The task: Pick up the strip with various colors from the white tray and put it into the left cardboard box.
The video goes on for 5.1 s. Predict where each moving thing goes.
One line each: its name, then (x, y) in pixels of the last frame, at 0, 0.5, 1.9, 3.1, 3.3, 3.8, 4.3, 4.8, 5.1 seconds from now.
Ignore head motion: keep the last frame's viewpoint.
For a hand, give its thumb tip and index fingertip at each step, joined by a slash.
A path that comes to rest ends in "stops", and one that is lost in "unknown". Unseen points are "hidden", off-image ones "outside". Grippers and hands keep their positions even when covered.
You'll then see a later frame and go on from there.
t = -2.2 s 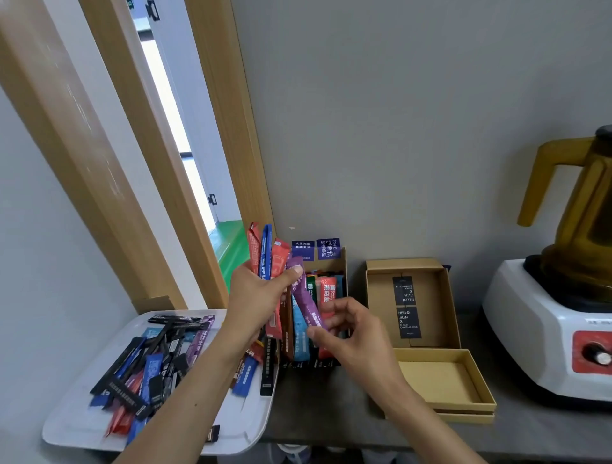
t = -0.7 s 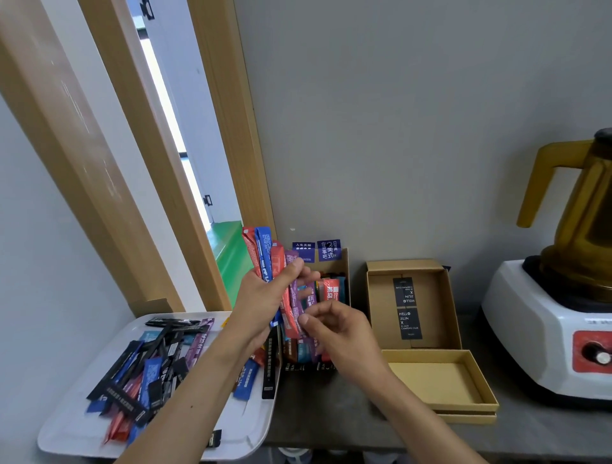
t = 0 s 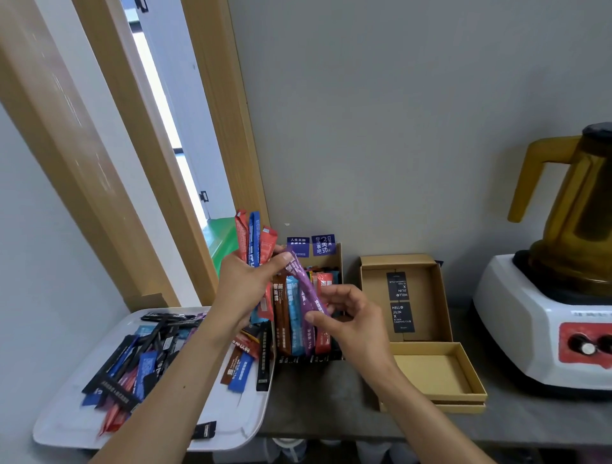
purple stick packet: (306, 285) (331, 301) (349, 321) stops
red stick packet: (267, 271) (319, 275) (346, 283) (451, 292) (418, 291) (405, 308) stops
dark blue stick packet: (253, 247) (318, 260) (297, 227) (379, 232) (368, 231) (379, 261) (412, 267) (417, 283) (402, 301)
light blue stick packet: hidden hidden (295, 280) (363, 280) (368, 279) (382, 290) (390, 274) (380, 266) (372, 256)
red stick packet: (242, 241) (314, 251) (282, 223) (363, 225) (351, 224) (354, 238) (380, 239) (369, 232) (353, 230)
left hand: (288, 253)/(281, 251) (334, 282)/(325, 273) (329, 242)/(319, 240) (396, 244)/(392, 238) (393, 232)/(384, 233) (378, 237)/(385, 248) (426, 250)/(416, 256) (404, 240)/(397, 246) (378, 240)/(374, 221)
right hand: (310, 316)/(323, 295) (315, 352)/(316, 335) (350, 303)/(351, 299) (425, 297)/(419, 292) (403, 298)/(403, 291) (393, 288)/(397, 292) (416, 296)/(423, 284) (418, 295)/(418, 292) (400, 310)/(410, 304)

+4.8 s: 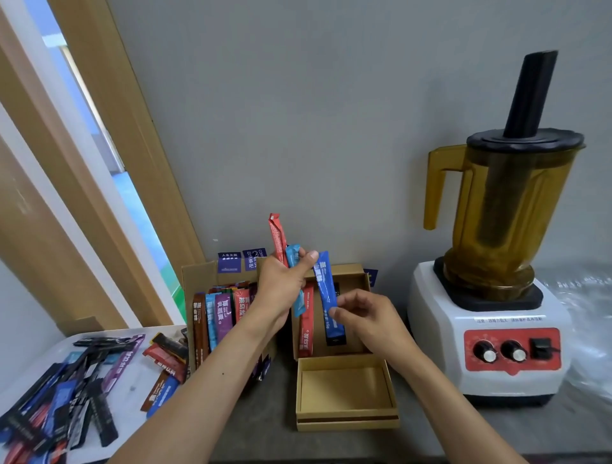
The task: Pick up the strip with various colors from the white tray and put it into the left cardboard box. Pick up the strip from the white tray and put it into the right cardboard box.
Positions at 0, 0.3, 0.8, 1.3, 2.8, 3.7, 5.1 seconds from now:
dark blue stick packet: (329, 297) (330, 313) (340, 293) (319, 318) stops
light blue stick packet: (296, 280) (289, 271) (286, 274) (298, 284) (330, 317) stops
red stick packet: (280, 247) (265, 245) (260, 245) (277, 264) (309, 280) (326, 305) (325, 319)
left hand: (316, 253)/(309, 260) (292, 254)/(285, 235) (289, 258)/(279, 235) (301, 255)/(305, 261) (306, 270)/(315, 267) (323, 273)/(323, 272) (117, 330)/(126, 332)
right hand: (332, 308)/(334, 305) (329, 322)/(339, 316) (340, 292)/(352, 269) (317, 315)/(325, 302) (338, 296)/(339, 297) (325, 313)/(334, 302) (161, 323)/(162, 312)

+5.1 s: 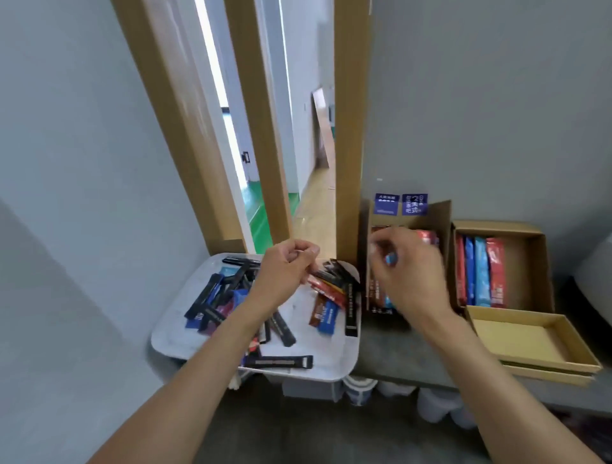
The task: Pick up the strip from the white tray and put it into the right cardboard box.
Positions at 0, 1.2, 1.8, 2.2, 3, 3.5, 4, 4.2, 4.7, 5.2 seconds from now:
bunch of multicolored stick packets: hidden hidden hidden (298, 293) (267, 271) (276, 278) (252, 270) (242, 275) (201, 278) (198, 286)
left hand: (314, 249)/(317, 253) (283, 281)/(275, 288) (313, 286)/(286, 282) (308, 291)/(296, 284) (274, 269)/(271, 265) (302, 272)/(288, 270) (281, 253)/(275, 262) (272, 276)/(270, 270) (228, 277)/(223, 266) (214, 284)/(207, 275)
right hand: (371, 247)/(370, 238) (309, 272)/(317, 268) (317, 260)/(328, 267) (312, 300)/(343, 283) (312, 299)/(331, 278) (300, 288)/(315, 284) (292, 246)/(306, 254) (273, 249)/(282, 264) (275, 244)/(271, 265) (217, 325)/(245, 308)

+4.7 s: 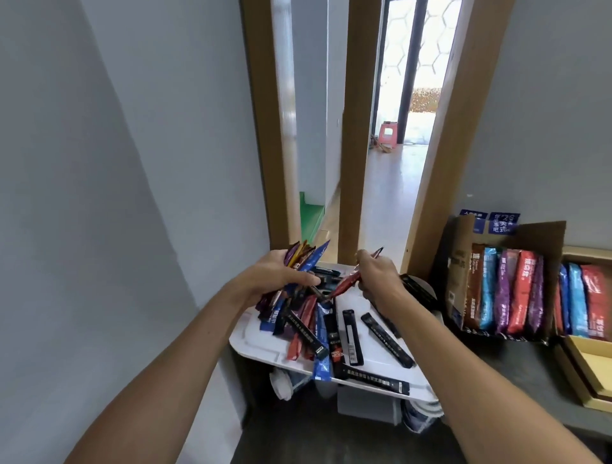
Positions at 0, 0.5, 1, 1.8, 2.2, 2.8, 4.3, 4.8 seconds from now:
bunch of multicolored stick packets: (290, 279) (281, 288) (281, 303) (278, 291) (288, 300) (286, 299) (263, 291) (268, 290)
light blue stick packet: hidden hidden hidden hidden hidden hidden (299, 271) (337, 270)
dark red stick packet: hidden hidden hidden (311, 329) (308, 333) (364, 296) (307, 259) (332, 248)
black stick packet with white print: hidden hidden hidden hidden hidden (363, 277) (314, 257) (341, 253)
blue stick packet: (322, 342) (322, 342) (322, 342) (350, 308) (359, 293) (372, 269) (318, 254) (346, 242)
black stick packet: (306, 334) (304, 332) (369, 335) hidden hidden hidden hidden hidden
left hand: (320, 281)/(309, 269) (299, 287)/(288, 278) (304, 307)/(288, 297) (296, 293)/(282, 281) (311, 312)/(287, 289) (303, 304)/(287, 293) (281, 286)/(270, 280) (288, 292)/(267, 278)
right hand: (359, 252)/(353, 273) (304, 329)/(329, 315) (348, 308)/(361, 305) (340, 302)/(346, 325) (304, 316)/(330, 320) (357, 298)/(363, 296) (314, 280)/(316, 269) (328, 262)/(334, 254)

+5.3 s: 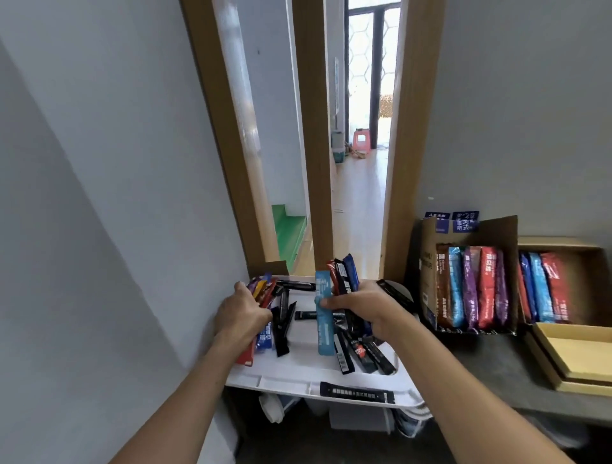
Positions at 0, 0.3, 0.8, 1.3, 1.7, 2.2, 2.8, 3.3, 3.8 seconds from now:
bunch of multicolored stick packets: (256, 314) (289, 288) (509, 279) (577, 282) (602, 279) (586, 272) (586, 265) (595, 269) (587, 279)
light blue stick packet: (324, 312) (385, 304) outside outside outside outside stops
dark red stick packet: (336, 287) (378, 278) outside outside outside outside outside outside outside
black stick packet with white print: (346, 292) (383, 284) outside outside (604, 262) outside outside outside outside
blue stick packet: (355, 282) (392, 275) outside outside outside outside outside outside outside
left hand: (270, 314)/(249, 296) (310, 287)/(286, 264) (543, 287)/(502, 253) outside/(547, 243) outside/(597, 256) outside/(572, 242) outside/(572, 238) outside/(577, 242) outside/(571, 253)
right hand: (319, 308)/(331, 300) (354, 300)/(358, 290) (596, 276)/(608, 268) outside (602, 269)/(605, 259) outside outside outside/(606, 261) outside

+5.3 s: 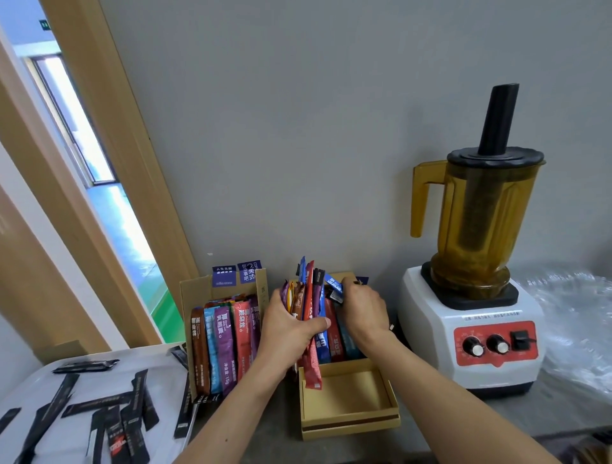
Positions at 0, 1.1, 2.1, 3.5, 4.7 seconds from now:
bunch of multicolored stick packets: (308, 316) (318, 304) (313, 313) (294, 273) (299, 302)
light blue stick packet: (347, 335) (350, 305) (348, 328) (348, 328) hidden
black stick packet with white print: (337, 295) (371, 303) (354, 306) (336, 301) (339, 327)
blue stick packet: (338, 286) (374, 294) (367, 290) (374, 306) (350, 305)
left hand: (330, 319)/(299, 291) (337, 299)/(315, 284) (343, 314)/(315, 291) (316, 269)/(295, 258) (320, 293)/(297, 283)
right hand: (331, 299)/(345, 291) (352, 322)/(358, 307) (362, 270)/(350, 282) (347, 309)/(345, 301) (345, 319)/(349, 307)

